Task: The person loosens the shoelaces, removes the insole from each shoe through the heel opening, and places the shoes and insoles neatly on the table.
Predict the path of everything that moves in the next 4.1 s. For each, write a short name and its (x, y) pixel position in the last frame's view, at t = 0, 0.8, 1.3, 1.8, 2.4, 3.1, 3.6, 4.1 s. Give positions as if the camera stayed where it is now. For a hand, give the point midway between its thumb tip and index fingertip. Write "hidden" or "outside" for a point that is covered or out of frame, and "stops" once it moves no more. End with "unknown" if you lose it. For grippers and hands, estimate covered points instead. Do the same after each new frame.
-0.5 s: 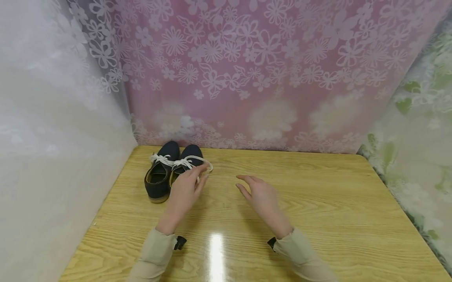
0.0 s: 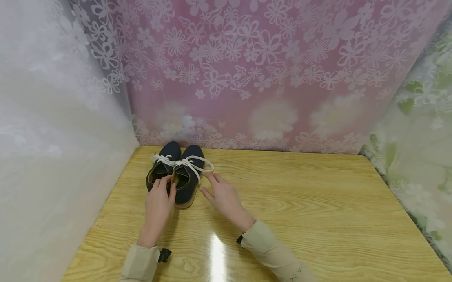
navy shoe with white laces: (187, 176) (187, 176) (192, 174) (189, 177) (195, 178) (199, 178) (202, 178) (204, 179)
left hand: (178, 180) (183, 181) (182, 178) (183, 183) (195, 186) (202, 187) (199, 172) (204, 176)
right hand: (206, 180) (192, 183) (196, 183) (195, 186) (205, 187) (210, 188) (215, 187) (220, 188)

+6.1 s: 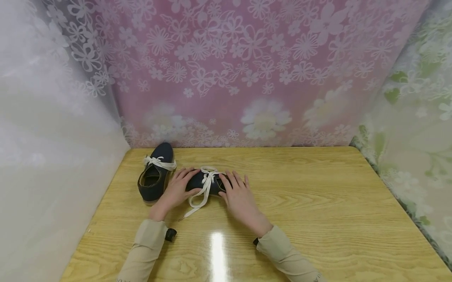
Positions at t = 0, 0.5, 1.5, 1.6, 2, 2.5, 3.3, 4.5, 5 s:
navy shoe with white laces: (210, 183) (213, 185) (218, 189) (219, 189) (222, 191) (226, 193) (233, 196) (238, 199) (236, 200)
left hand: (205, 179) (209, 182) (215, 185) (216, 186) (219, 188) (224, 190) (230, 194) (240, 198) (239, 198)
right hand: (224, 183) (228, 183) (234, 185) (235, 186) (238, 187) (242, 189) (249, 193) (253, 196) (239, 194)

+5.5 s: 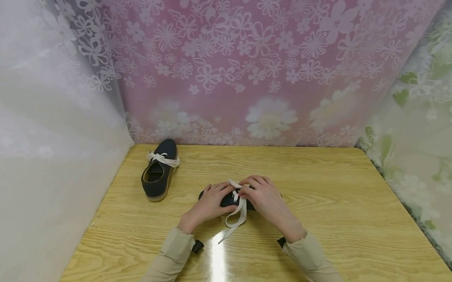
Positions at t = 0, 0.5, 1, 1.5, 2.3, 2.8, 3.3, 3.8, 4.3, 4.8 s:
right hand: (245, 195) (246, 187) (250, 182) (252, 181) (252, 181) (250, 183) (246, 193) (255, 180) (248, 187) (248, 188)

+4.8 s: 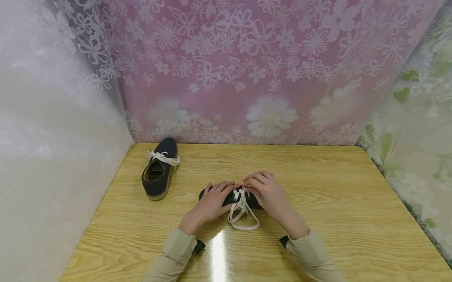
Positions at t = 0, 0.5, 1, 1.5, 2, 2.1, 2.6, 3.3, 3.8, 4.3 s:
right hand: (249, 187) (262, 176) (253, 180) (248, 189) (253, 184) (252, 185) (264, 171) (259, 177) (252, 192) (250, 197)

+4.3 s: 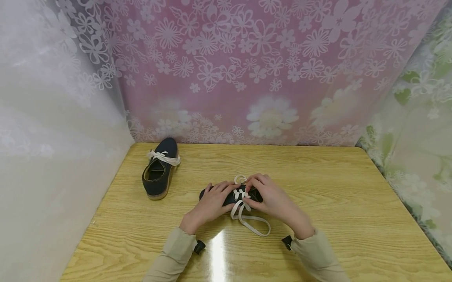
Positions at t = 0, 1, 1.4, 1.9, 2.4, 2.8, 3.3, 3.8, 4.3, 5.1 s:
right hand: (250, 197) (258, 190) (253, 188) (257, 184) (260, 181) (265, 175) (251, 193) (253, 185) (274, 169) (258, 185)

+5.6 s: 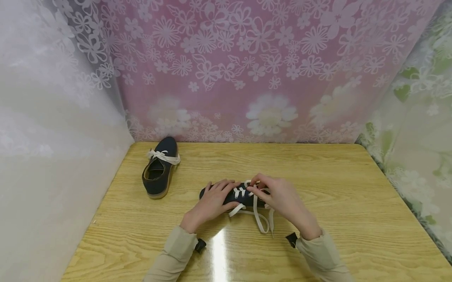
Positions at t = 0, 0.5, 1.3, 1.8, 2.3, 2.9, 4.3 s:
right hand: (254, 189) (256, 199) (253, 170) (246, 194) (247, 196) (254, 169) (251, 176)

